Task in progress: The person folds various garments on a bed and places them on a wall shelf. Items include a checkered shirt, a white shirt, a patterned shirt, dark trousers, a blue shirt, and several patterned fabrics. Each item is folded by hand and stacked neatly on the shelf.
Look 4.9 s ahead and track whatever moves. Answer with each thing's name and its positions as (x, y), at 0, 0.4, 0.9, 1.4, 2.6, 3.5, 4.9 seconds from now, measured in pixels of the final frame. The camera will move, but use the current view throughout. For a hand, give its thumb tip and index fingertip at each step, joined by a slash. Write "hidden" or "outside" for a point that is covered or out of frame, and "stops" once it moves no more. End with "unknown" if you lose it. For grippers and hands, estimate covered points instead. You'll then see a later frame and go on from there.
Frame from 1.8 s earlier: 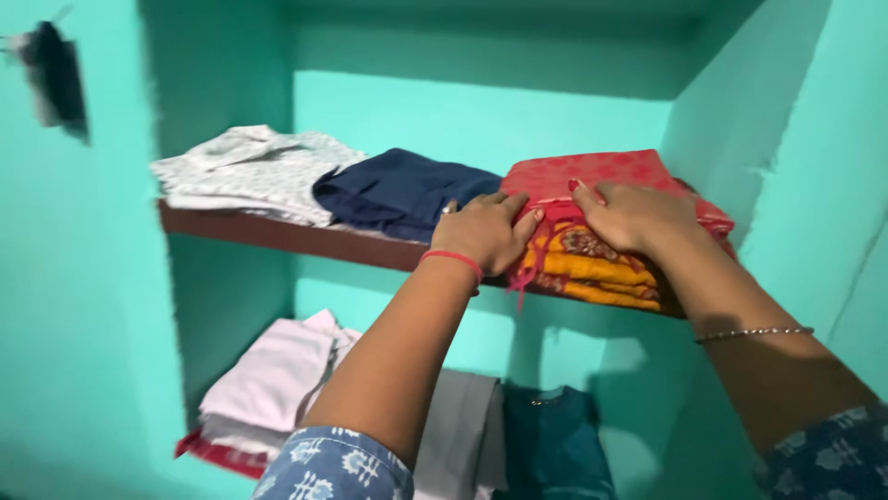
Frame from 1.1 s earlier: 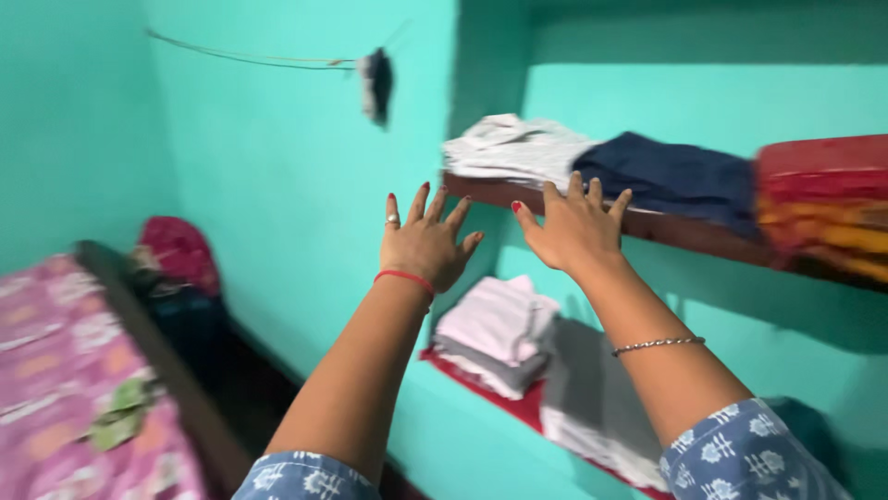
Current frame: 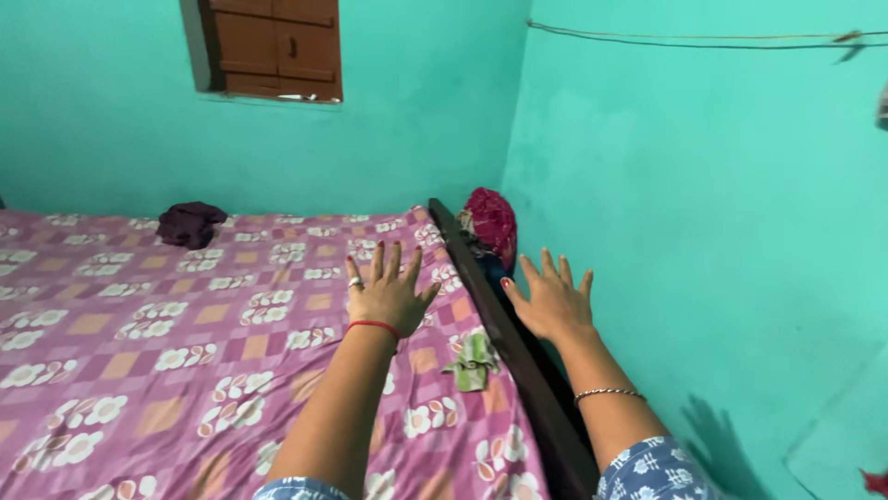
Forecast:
left hand: (436, 285)/(418, 247) (343, 284)/(327, 252) (200, 320)/(174, 296) (249, 325)/(229, 300) (275, 344)/(258, 310) (373, 324)/(353, 284) outside
right hand: (508, 285)/(527, 255) (418, 285)/(436, 258) (298, 304)/(309, 278) (369, 312)/(380, 289) (448, 334)/(464, 304) (598, 344)/(618, 303) unknown

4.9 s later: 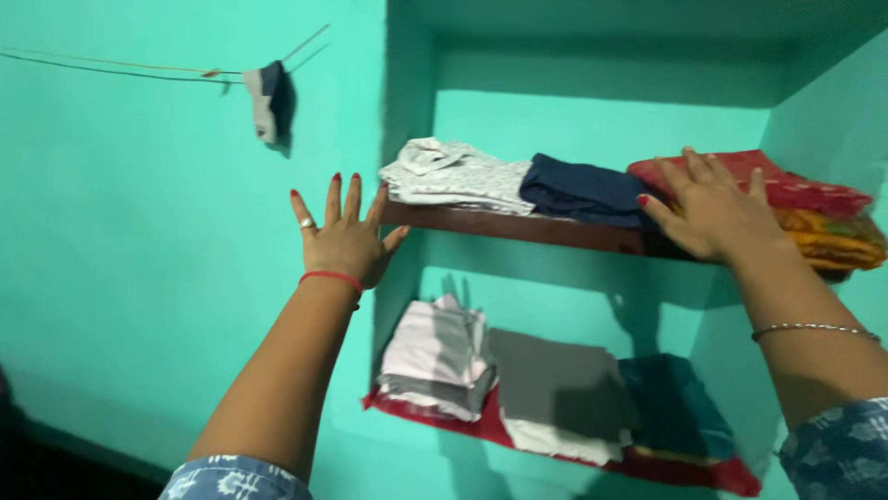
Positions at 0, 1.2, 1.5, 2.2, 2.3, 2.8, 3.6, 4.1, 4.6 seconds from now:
left hand: (404, 229)/(383, 185) (522, 162)/(508, 134) (444, 165)/(428, 138) (423, 263)/(404, 235) (424, 279)/(406, 254) (494, 315)/(480, 292) (542, 362)/(530, 339) (444, 334)/(430, 307) (411, 235)/(393, 200)
right hand: (646, 200)/(663, 160) (682, 149)/(702, 129) (566, 152)/(584, 134) (494, 298)/(492, 265) (506, 313)/(509, 285) (600, 342)/(615, 323) (614, 382)/(631, 360) (511, 350)/(520, 317) (474, 246)/(481, 204)

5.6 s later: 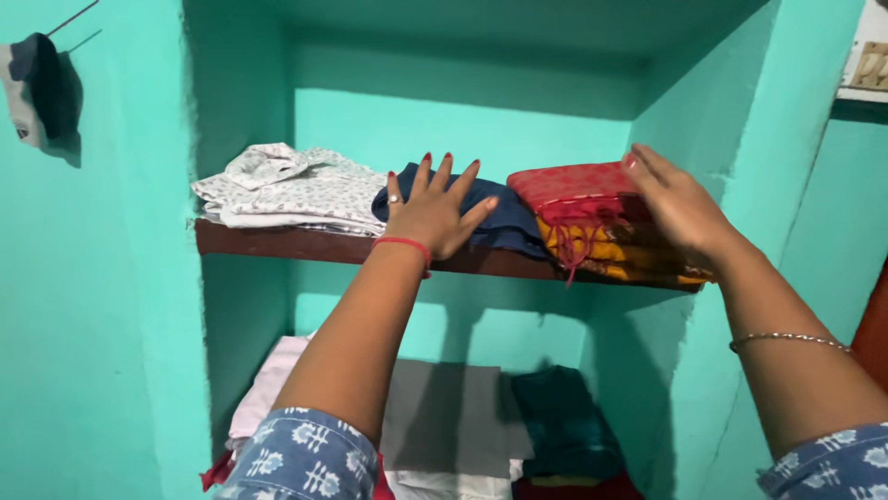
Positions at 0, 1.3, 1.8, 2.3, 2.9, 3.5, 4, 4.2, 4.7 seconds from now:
left hand: (494, 202)/(473, 160) (345, 175)/(404, 145) (355, 211)/(416, 177) (367, 114)/(408, 103) (497, 142)/(473, 74) (474, 185)/(446, 135) (421, 180)/(389, 131) (368, 176)/(332, 128) (325, 180)/(286, 134)
right hand: (631, 162)/(643, 150) (705, 204)/(620, 157) (697, 228)/(610, 188) (742, 114)/(649, 105) (571, 144)/(608, 98) (582, 173)/(607, 141) (528, 174)/(554, 141) (469, 171)/(498, 137) (452, 177)/(482, 139)

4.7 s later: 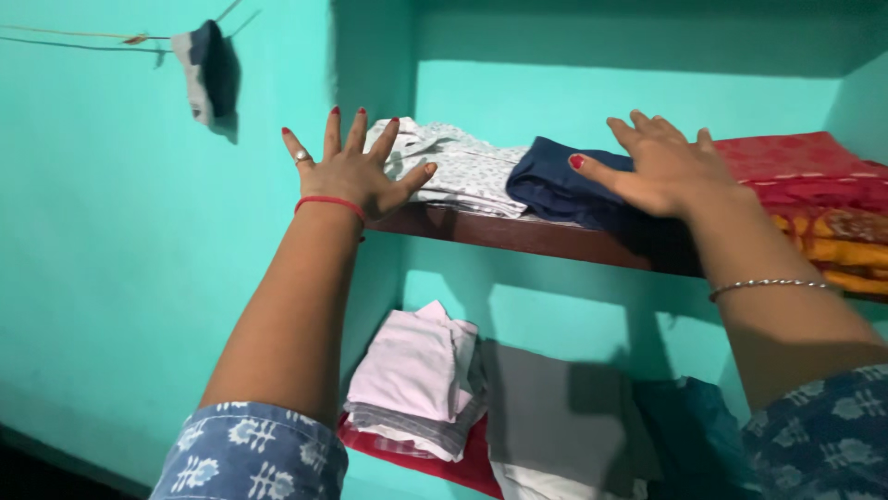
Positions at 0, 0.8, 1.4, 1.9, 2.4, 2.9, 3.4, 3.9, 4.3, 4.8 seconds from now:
left hand: (431, 171)/(392, 119) (581, 259)/(560, 200) (530, 444)/(503, 388) (524, 467)/(495, 418) (550, 350)/(514, 299) (587, 199)/(539, 148) (592, 211)/(548, 131) (589, 190)/(546, 111) (591, 194)/(546, 114) (593, 198)/(550, 118)
right hand: (579, 167)/(615, 119) (714, 265)/(790, 215) (583, 453)/(629, 424) (568, 474)/(611, 448) (573, 352)/(597, 313) (702, 183)/(723, 139) (673, 208)/(745, 129) (670, 208)/(742, 142) (668, 216)/(736, 147) (674, 217)/(743, 149)

